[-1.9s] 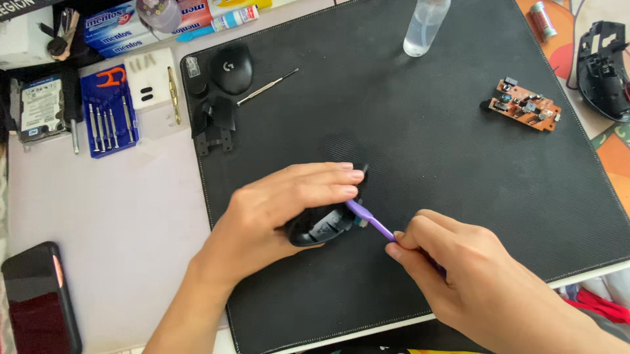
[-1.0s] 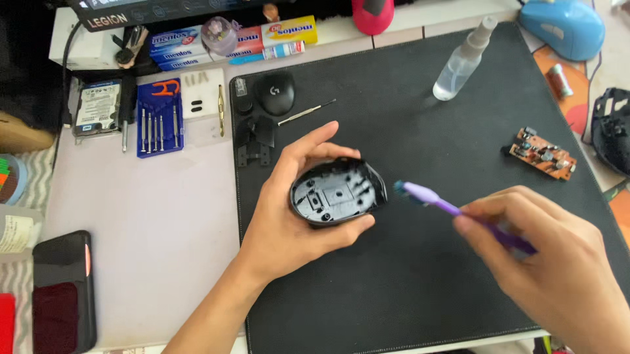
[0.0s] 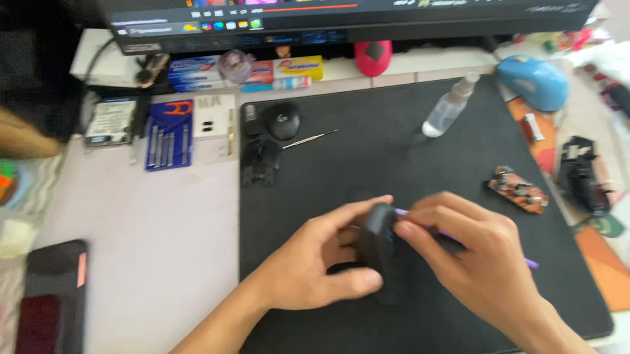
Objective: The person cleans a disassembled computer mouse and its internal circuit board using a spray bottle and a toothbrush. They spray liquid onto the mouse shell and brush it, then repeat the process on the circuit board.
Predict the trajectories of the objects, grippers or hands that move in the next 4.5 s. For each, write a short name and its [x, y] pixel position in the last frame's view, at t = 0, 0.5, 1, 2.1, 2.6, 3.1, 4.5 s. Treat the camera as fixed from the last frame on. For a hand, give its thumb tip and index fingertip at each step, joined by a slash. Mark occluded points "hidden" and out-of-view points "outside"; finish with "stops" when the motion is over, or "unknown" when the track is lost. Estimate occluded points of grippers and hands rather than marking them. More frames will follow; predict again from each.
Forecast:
black mouse bottom shell: [377, 244] [341, 212] [337, 210] [358, 220] [333, 211] [338, 217] [345, 233]
purple toothbrush: [455, 236] [453, 247] [453, 247] [453, 247] [453, 247] [453, 247] [443, 228]
clear spray bottle: [449, 107] [450, 108] [421, 256] [437, 283] [465, 270] [474, 242] [457, 129]
left hand: [377, 279]/[392, 201] [311, 179]/[358, 168] [309, 179]/[355, 180] [348, 204]/[359, 193] [308, 181]/[358, 183] [315, 184]/[366, 187] [332, 185]/[381, 191]
right hand: [401, 226]/[406, 231] [441, 122]/[457, 71] [388, 263]/[384, 201] [410, 285]/[408, 245] [431, 269]/[449, 217] [435, 250]/[461, 190] [450, 244]/[452, 233]

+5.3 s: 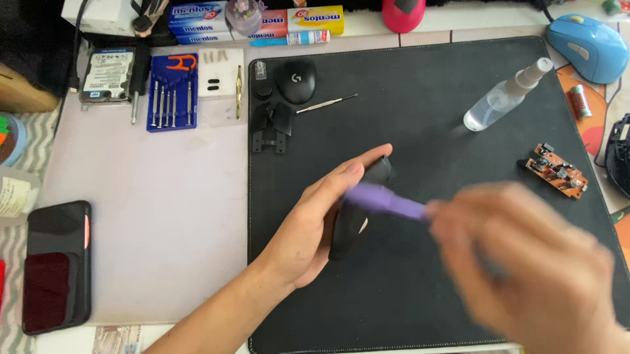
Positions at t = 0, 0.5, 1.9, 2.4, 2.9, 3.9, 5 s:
black mouse bottom shell: [356, 211] [350, 207] [343, 190] [349, 197] [348, 193] [330, 177] [349, 196]
purple toothbrush: [423, 211] [422, 220] [420, 173] [445, 166] [421, 187] [394, 215] [431, 167]
left hand: [358, 166]/[394, 148] [351, 157]/[393, 146] [339, 154]/[361, 124] [345, 160]/[372, 131] [344, 156]/[369, 130] [315, 142]/[342, 115] [327, 155]/[381, 140]
right hand: [453, 219]/[442, 231] [433, 233]/[420, 225] [416, 169]/[424, 170] [430, 164]/[434, 169] [422, 187]/[424, 195] [399, 201]/[398, 202] [423, 159]/[421, 163]

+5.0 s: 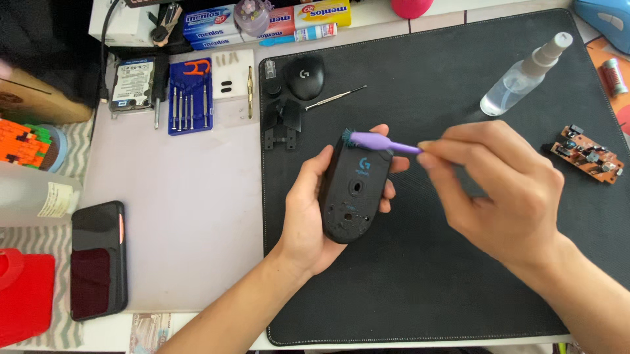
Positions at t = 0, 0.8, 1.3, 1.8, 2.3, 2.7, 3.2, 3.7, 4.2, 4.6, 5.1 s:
black mouse bottom shell: [355, 187] [352, 190] [350, 186] [349, 185] [349, 182] [346, 178] [342, 177] [348, 183] [355, 186] [356, 187] [369, 189]
purple toothbrush: [418, 151] [409, 155] [398, 170] [388, 178] [393, 180] [401, 195] [409, 195] [425, 175] [433, 155] [421, 157] [441, 149]
left hand: [331, 147]/[387, 129] [331, 150]/[383, 135] [329, 148]/[379, 132] [327, 148]/[374, 130] [326, 145]/[373, 129] [323, 143]/[367, 127] [319, 143]/[363, 125] [326, 147]/[374, 129] [334, 146]/[385, 131] [338, 146]/[390, 135] [347, 155]/[399, 149]
right hand: [429, 146]/[427, 150] [416, 161]/[420, 161] [416, 172]/[406, 183] [406, 185]/[399, 186] [405, 186]/[431, 200] [414, 196]/[426, 215] [416, 197]/[422, 200] [431, 178]/[449, 181] [442, 154]/[443, 157] [427, 158]/[432, 157] [447, 149]/[450, 152]

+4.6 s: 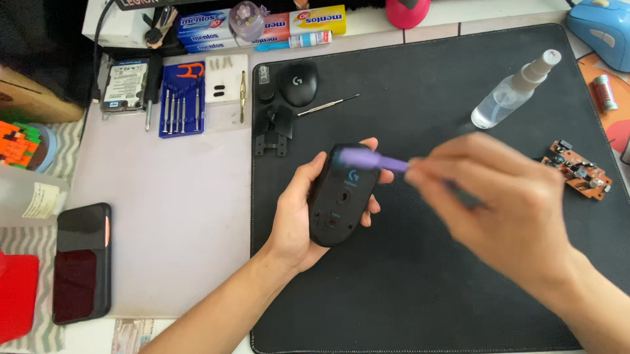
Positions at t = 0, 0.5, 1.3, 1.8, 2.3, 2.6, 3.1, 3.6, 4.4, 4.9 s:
black mouse bottom shell: [343, 195] [355, 197] [338, 200] [336, 202] [329, 200] [320, 193] [322, 202] [327, 203] [370, 191] [378, 210]
purple toothbrush: [406, 167] [426, 159] [408, 171] [395, 206] [395, 196] [373, 235] [385, 217] [388, 209] [472, 192] [439, 194]
left hand: [325, 153]/[378, 144] [333, 163]/[386, 158] [319, 159]/[376, 168] [334, 149]/[368, 177] [327, 145]/[357, 174] [313, 138]/[339, 157] [319, 143]/[352, 181] [324, 150]/[382, 160] [364, 212]/[360, 124] [378, 247]/[383, 171]
right hand: [412, 168]/[416, 167] [431, 159]/[435, 163] [415, 176]/[417, 175] [405, 216]/[409, 208] [408, 203]/[412, 203] [388, 246]/[381, 236] [387, 217]/[395, 216] [394, 211]/[400, 207] [475, 202]/[473, 193] [446, 197]/[450, 198]

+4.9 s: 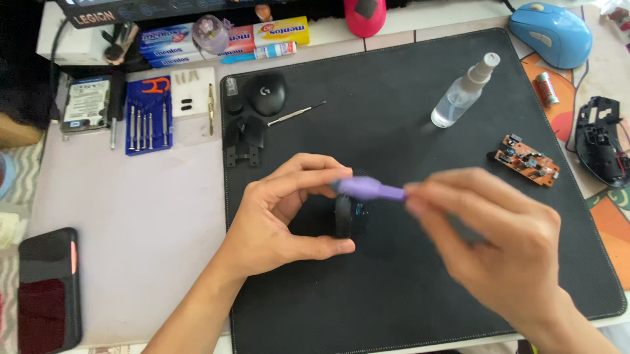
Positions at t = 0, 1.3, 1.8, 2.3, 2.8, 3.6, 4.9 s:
black mouse bottom shell: [348, 214] [350, 208] [356, 212] [349, 217] [351, 217] [349, 216] [360, 217]
purple toothbrush: [404, 195] [390, 223] [380, 224] [362, 223] [369, 214] [359, 205] [394, 206]
left hand: [351, 251]/[349, 177] [352, 251]/[352, 182] [347, 250]/[340, 189] [334, 246]/[326, 198] [331, 243]/[327, 199] [331, 244]/[330, 199] [338, 245]/[350, 196]
right hand: [410, 198]/[413, 198] [402, 229]/[404, 229] [394, 226]/[388, 230] [376, 227]/[368, 224] [383, 222]/[378, 222] [371, 207]/[366, 208] [404, 212]/[402, 209]

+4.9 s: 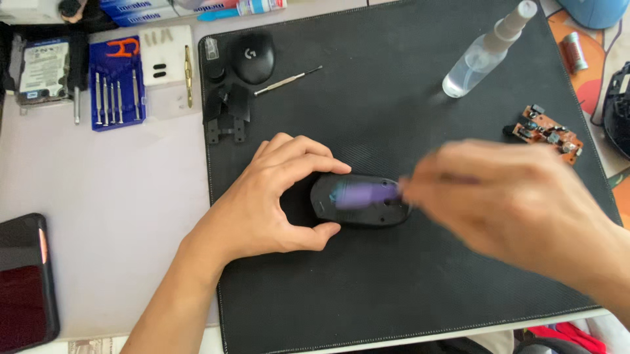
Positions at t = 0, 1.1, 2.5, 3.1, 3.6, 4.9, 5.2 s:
black mouse bottom shell: [360, 201] [362, 200] [362, 200] [359, 200] [366, 197] [385, 218] [383, 217]
purple toothbrush: [400, 190] [428, 212] [451, 215] [455, 216] [461, 212] [469, 219] [465, 224]
left hand: [335, 232]/[349, 177] [349, 235]/[352, 179] [350, 235]/[353, 180] [344, 239]/[344, 181] [353, 232]/[354, 168] [384, 214]/[365, 198] [388, 224]/[365, 197]
right hand: [412, 196]/[410, 192] [438, 220]/[434, 222] [455, 221]/[456, 221] [459, 223]/[465, 223] [468, 220]/[466, 215] [490, 233]/[478, 231] [477, 236]/[476, 231]

